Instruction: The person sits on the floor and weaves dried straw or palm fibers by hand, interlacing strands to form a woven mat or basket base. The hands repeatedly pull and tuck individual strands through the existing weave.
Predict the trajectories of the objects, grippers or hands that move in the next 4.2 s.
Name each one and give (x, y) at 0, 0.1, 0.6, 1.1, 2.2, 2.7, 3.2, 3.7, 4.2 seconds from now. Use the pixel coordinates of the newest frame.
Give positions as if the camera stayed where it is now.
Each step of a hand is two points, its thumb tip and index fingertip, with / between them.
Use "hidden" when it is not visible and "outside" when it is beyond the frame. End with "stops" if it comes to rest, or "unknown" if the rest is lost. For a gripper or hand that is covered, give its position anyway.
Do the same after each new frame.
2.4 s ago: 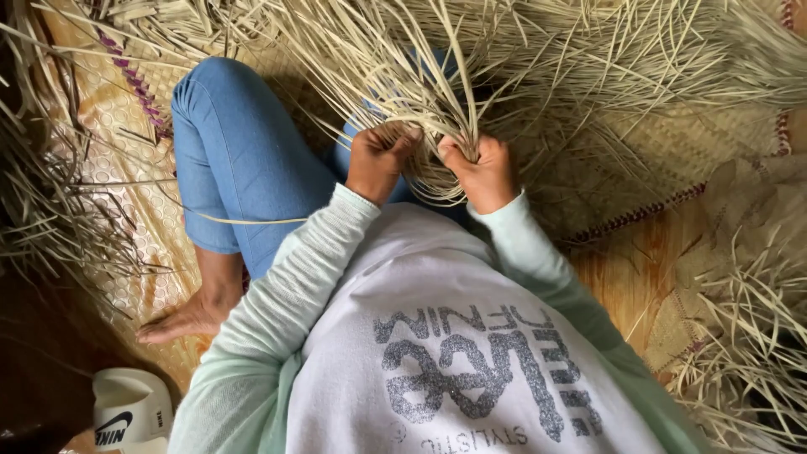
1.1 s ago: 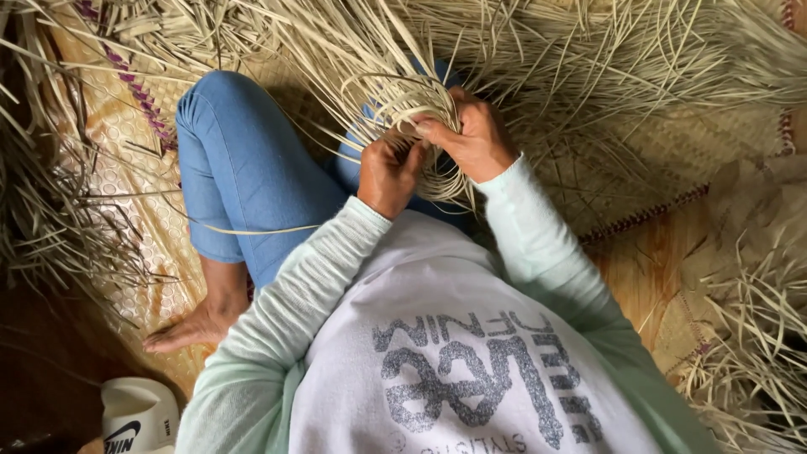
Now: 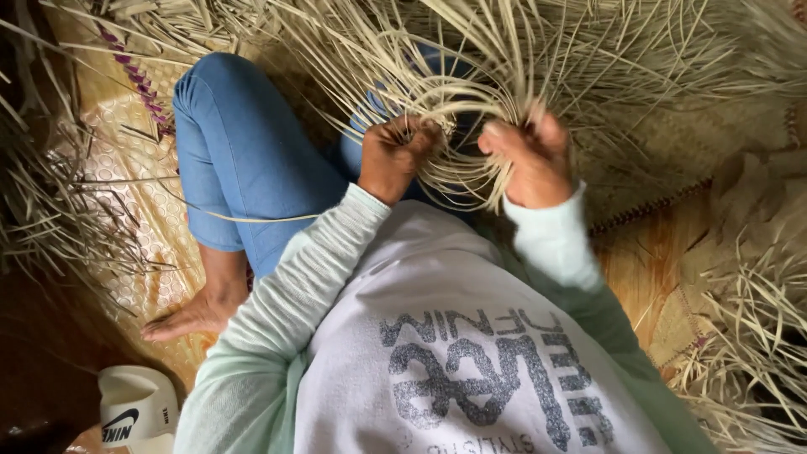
partly woven straw piece with long loose strands: (435, 124) (434, 121) (429, 122) (424, 125) (435, 131) (418, 133) (411, 135) (414, 121) (409, 125)
left hand: (437, 131)/(438, 140) (436, 132)/(434, 145) (440, 136)/(437, 137) (440, 133)/(416, 148) (457, 89)/(458, 72) unknown
right hand: (490, 132)/(514, 113) (457, 143)/(458, 141) (440, 132)/(453, 156) (431, 122)/(427, 120) (471, 176)/(476, 165) (503, 222)/(503, 221) (551, 209)/(605, 179) (449, 120)/(445, 105) (432, 128)/(427, 116)

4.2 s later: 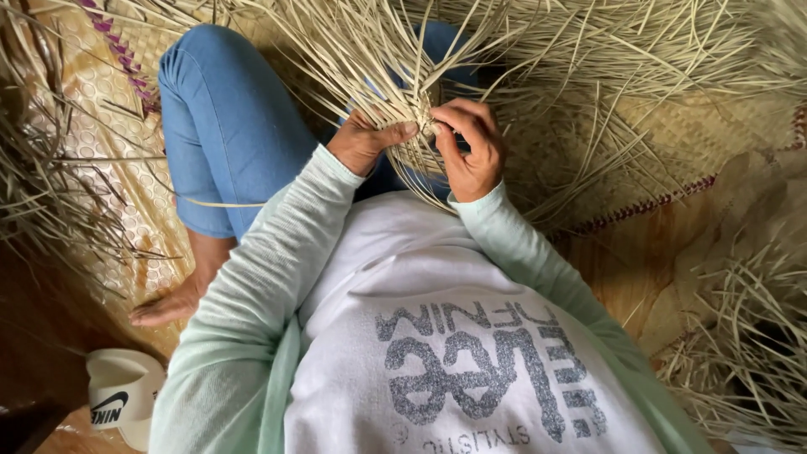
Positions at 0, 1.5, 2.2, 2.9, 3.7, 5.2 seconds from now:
right hand: (438, 121)/(433, 108) (441, 107)/(438, 105) (430, 83)/(410, 85) (436, 93)/(434, 90) (418, 87)/(421, 89) (533, 163)/(542, 170)

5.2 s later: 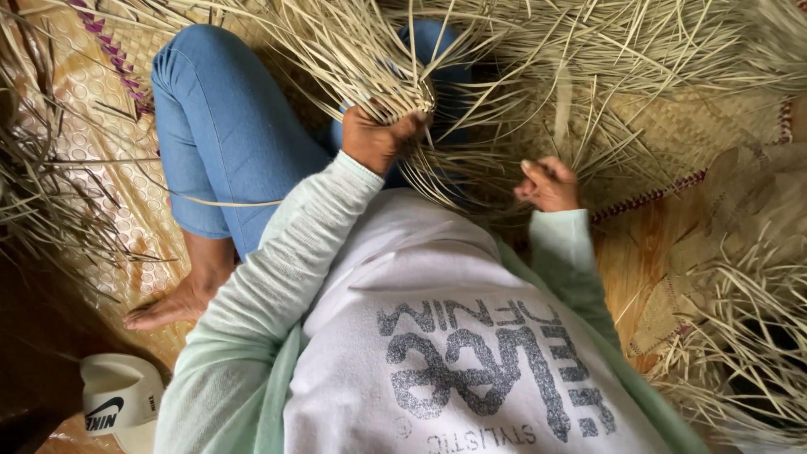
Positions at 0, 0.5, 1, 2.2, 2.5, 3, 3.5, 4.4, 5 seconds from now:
partly woven straw piece with long loose strands: (409, 103) (410, 107) (410, 110) (440, 107) (421, 110) (430, 114) (433, 116) (431, 117) (422, 117)
left hand: (415, 122)/(411, 108) (436, 131)/(420, 108) (434, 119)/(424, 109) (440, 132)/(433, 138) (416, 130)/(415, 133) (429, 119)/(427, 123) (427, 121)/(427, 125) (435, 117)/(427, 130) (363, 142)/(355, 124)
right hand: (527, 164)/(536, 171) (487, 120)/(471, 111) (441, 110)/(423, 96) (257, 272)/(266, 273) (427, 125)/(416, 109) (471, 120)/(465, 118) (462, 133)/(462, 137) (464, 125)/(460, 129) (457, 117)/(454, 119)

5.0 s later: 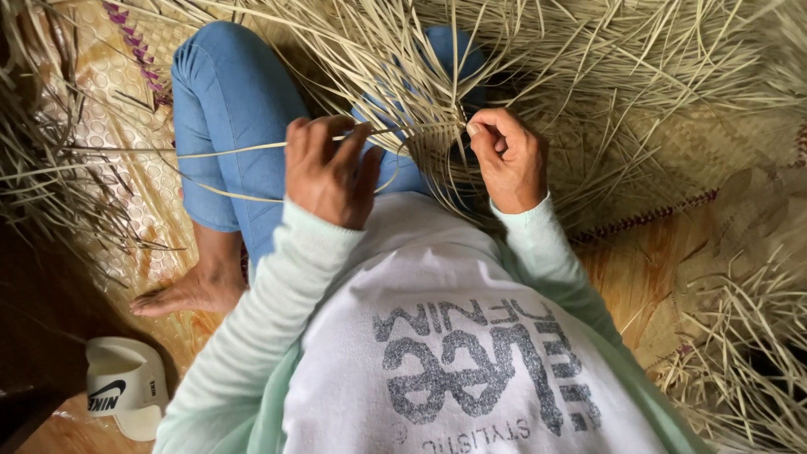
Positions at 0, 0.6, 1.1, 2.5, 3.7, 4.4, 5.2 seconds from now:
partly woven straw piece with long loose strands: (439, 124) (429, 120) (422, 120) (440, 126) (445, 119) (436, 115) (442, 113)
left hand: (380, 147)/(373, 129) (407, 145)/(406, 147) (406, 150)/(408, 149) (417, 134)/(419, 142) (428, 132)/(430, 136) (426, 132)/(421, 130) (424, 127)/(419, 122)
right hand: (474, 125)/(471, 127) (424, 124)/(418, 124) (402, 132)/(402, 131) (441, 165)/(429, 153) (435, 156)/(434, 151) (435, 113)/(424, 107) (435, 135)/(433, 128)

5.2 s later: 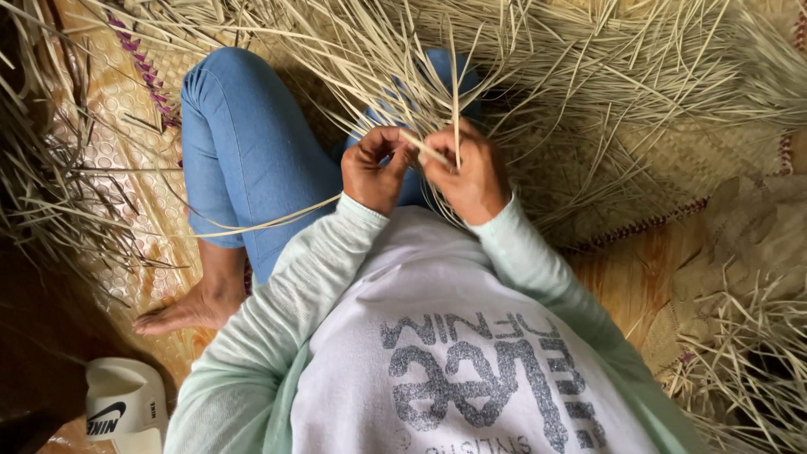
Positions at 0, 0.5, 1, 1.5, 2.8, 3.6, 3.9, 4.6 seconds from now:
left hand: (418, 144)/(413, 140) (422, 146)/(420, 155) (416, 147)/(418, 151) (421, 145)/(421, 152) (415, 138)/(415, 154) (415, 148)/(413, 161) (426, 145)/(420, 156) (429, 150)/(423, 159)
right hand: (428, 152)/(425, 145) (438, 179)/(435, 171) (437, 167)/(431, 162) (427, 167)/(429, 165) (425, 170)/(425, 172) (430, 171)/(426, 167) (434, 177)/(432, 174) (441, 119)/(440, 127)

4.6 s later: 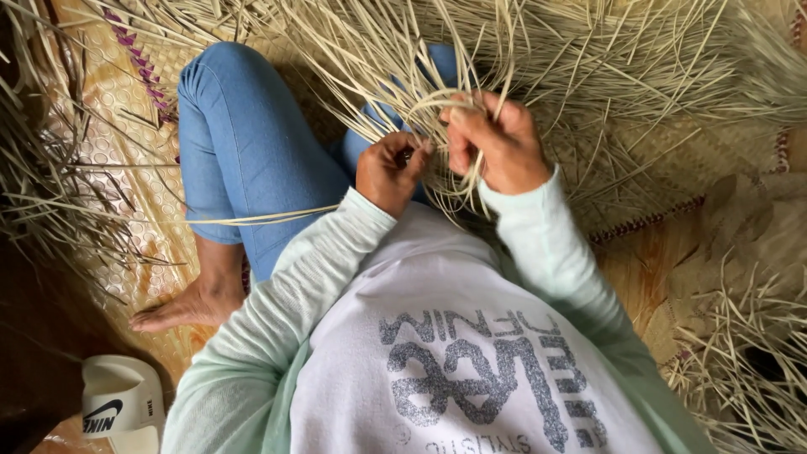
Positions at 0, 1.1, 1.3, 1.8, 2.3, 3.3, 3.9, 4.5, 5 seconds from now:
left hand: (432, 147)/(425, 156) (433, 145)/(422, 146) (428, 146)/(418, 156) (426, 152)/(420, 165) (425, 151)/(419, 161) (431, 143)/(424, 140) (429, 140)/(423, 152) (424, 144)/(422, 158) (432, 143)/(428, 153)
right hand: (444, 116)/(444, 124) (433, 146)/(436, 141) (434, 157)/(438, 152) (451, 177)/(457, 161) (437, 171)/(434, 169) (435, 134)/(435, 132) (436, 171)/(439, 163) (440, 166)/(435, 163) (447, 149)/(444, 160)

